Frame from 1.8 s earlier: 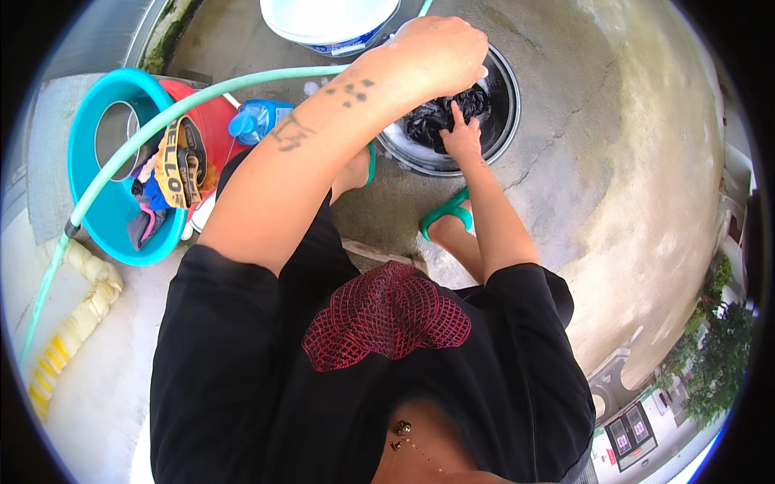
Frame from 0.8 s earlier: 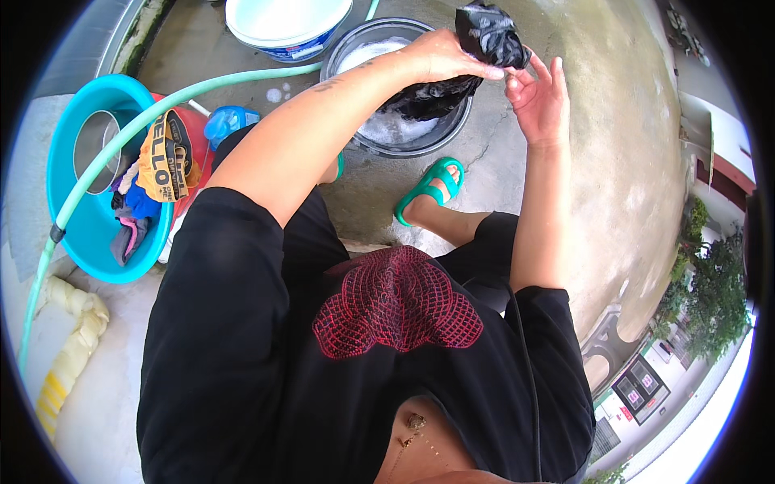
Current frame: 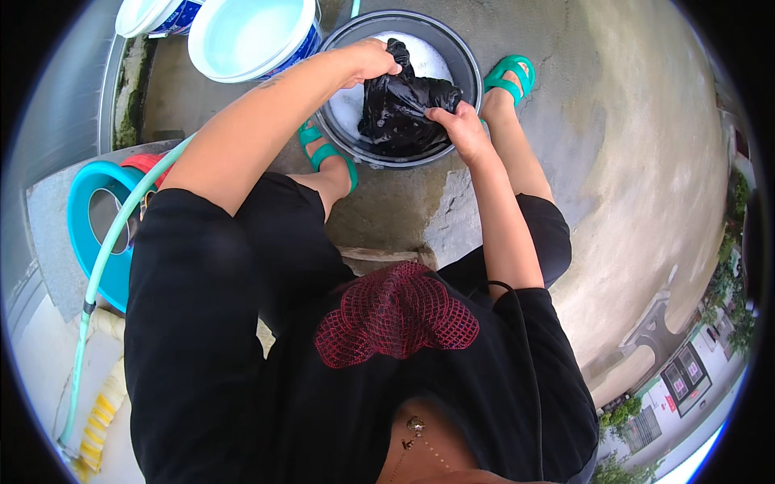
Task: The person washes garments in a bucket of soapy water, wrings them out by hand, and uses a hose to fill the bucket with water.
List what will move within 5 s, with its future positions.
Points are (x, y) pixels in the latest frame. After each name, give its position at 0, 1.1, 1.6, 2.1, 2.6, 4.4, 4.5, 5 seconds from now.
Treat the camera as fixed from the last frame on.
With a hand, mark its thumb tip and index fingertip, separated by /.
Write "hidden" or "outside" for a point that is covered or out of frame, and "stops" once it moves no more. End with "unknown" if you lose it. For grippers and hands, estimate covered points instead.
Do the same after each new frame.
wet black garment: (402, 106) (390, 106) (354, 100) (381, 92) (370, 92) (365, 27) (402, 28) (366, 80)
left hand: (404, 70)/(400, 64) (372, 102)/(364, 94) (362, 69)/(377, 70) (380, 69)/(354, 68) (355, 61)/(370, 64) (363, 86)/(366, 73) (341, 63)/(335, 55) (360, 98)/(374, 79)
right hand: (430, 111)/(428, 110) (405, 91)/(403, 68) (341, 108)/(346, 91) (407, 87)/(415, 68) (347, 89)/(351, 81) outside outside (400, 114)/(399, 87)

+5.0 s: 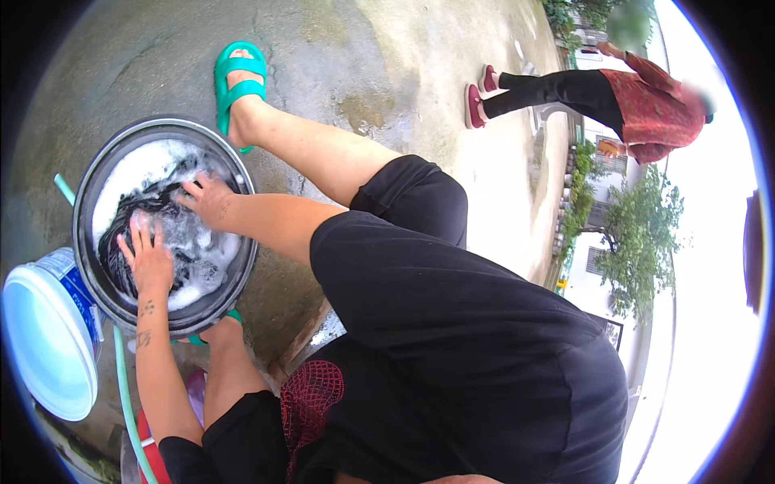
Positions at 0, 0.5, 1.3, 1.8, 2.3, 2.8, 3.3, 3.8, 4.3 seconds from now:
wet black garment: (151, 230) (146, 233) (152, 208) (159, 231) (160, 209) (156, 259) (187, 220) (169, 211) (140, 255)
left hand: (164, 252)/(155, 223) (135, 212)/(167, 207) (173, 251)/(159, 229) (159, 219)/(180, 217) (197, 240)/(187, 222) (116, 238)/(150, 226) (154, 209)/(145, 211) (183, 240)/(164, 209) (115, 228)/(150, 224)
right hand: (204, 218)/(180, 198) (148, 294)/(140, 290) (203, 223)/(183, 210) (186, 299)/(174, 286) (181, 199)/(168, 167) (178, 266)/(156, 271) (186, 182)/(196, 171) (191, 223)/(174, 191) (153, 312)/(143, 314)

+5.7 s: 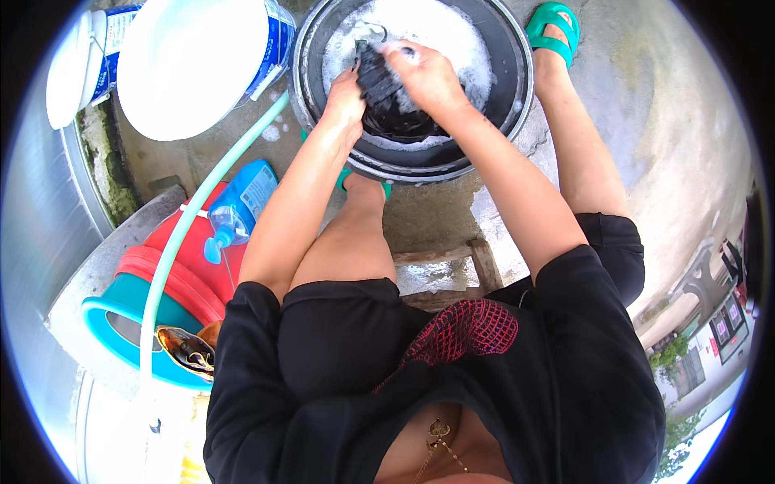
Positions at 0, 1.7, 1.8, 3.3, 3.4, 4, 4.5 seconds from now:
wet black garment: (390, 99) (405, 108) (404, 108) (410, 98) (409, 99) (412, 103) (405, 84)
left hand: (368, 59)/(381, 62) (387, 112)/(369, 108) (386, 108)/(368, 105) (374, 86)/(366, 90) (376, 88)/(366, 90) (364, 139)/(364, 104) (296, 78)/(313, 51)
right hand: (388, 53)/(388, 49) (437, 92)/(424, 84) (433, 94)/(420, 86) (471, 66)/(480, 43) (463, 74)/(472, 50) (459, 96)/(469, 70) (534, 62)/(523, 24)

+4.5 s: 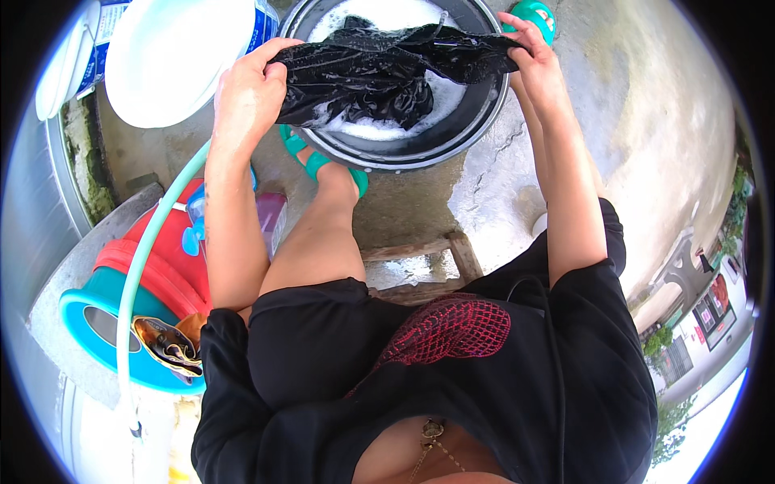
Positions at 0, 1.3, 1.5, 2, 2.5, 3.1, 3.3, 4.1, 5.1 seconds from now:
wet black garment: (381, 73) outside (361, 50) (381, 65) (375, 71) (388, 62) (386, 68) (346, 68) (358, 64)
right hand: (508, 51)/(497, 15) (362, 19)/(334, 19) (440, 56)/(411, 58) (413, 61)/(407, 25) (383, 71)/(374, 52) (417, 32)/(435, 32) (410, 63)/(430, 57) (375, 107)/(380, 60) (395, 78)/(393, 53)

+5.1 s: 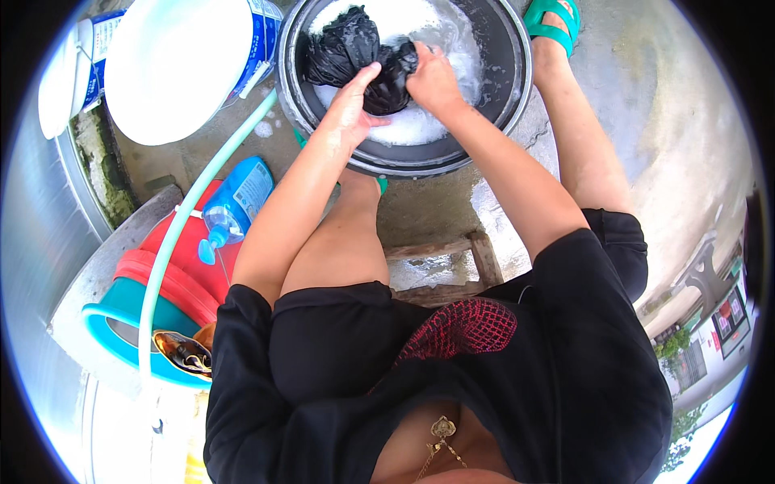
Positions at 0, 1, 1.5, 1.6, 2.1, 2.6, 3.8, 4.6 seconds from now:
wet black garment: (366, 63) (381, 59) (403, 90) (406, 81) (406, 109) (410, 63) (477, 178) (403, 103)
left hand: (365, 62)/(376, 69) (358, 48)/(370, 59) (350, 47)/(352, 52) (386, 59)/(351, 37) (396, 100)/(376, 78) (368, 103)/(340, 39) (486, 190)/(510, 102) (498, 110)/(467, 41)
right hand: (406, 75)/(402, 49) (389, 97)/(404, 41) (429, 34)/(426, 5) (437, 30)/(445, 0) (425, 52)/(430, 45) (445, 79)/(431, 34) unknown

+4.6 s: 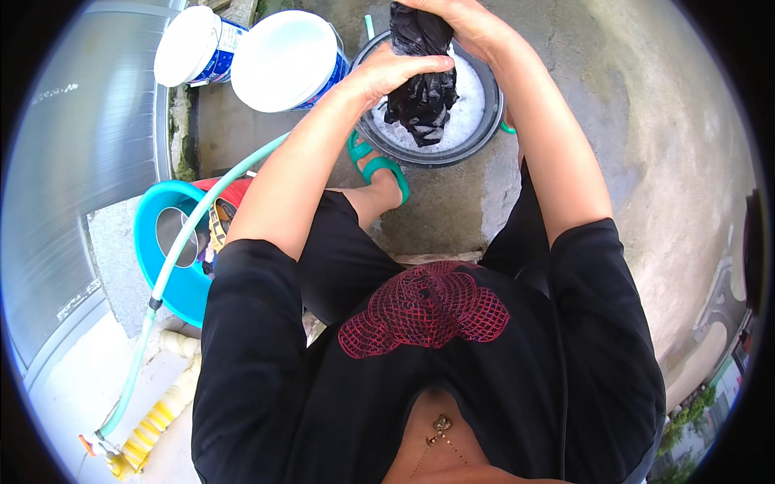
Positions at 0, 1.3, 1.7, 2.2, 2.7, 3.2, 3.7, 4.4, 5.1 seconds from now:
wet black garment: (421, 70) (435, 72) (420, 55) (424, 73) (450, 115) (443, 126) (453, 123) (437, 132) (348, 59)
left hand: (459, 65)/(451, 51) (469, 66)/(442, 45) (398, 38)/(442, 67) (407, 58)/(454, 57) (475, 88)/(476, 104) (480, 92)/(470, 91) (453, 55)/(496, 86) (485, 110)/(428, 83) (380, 0)/outside
right hand: outside (430, 16)/outside (401, 71)/(389, 36) (511, 38)/(486, 59) (471, 24)/(455, 26) (446, 46)/(453, 40) (512, 10)/(454, 15) (450, 44)/(450, 51) (472, 140)/(474, 145)

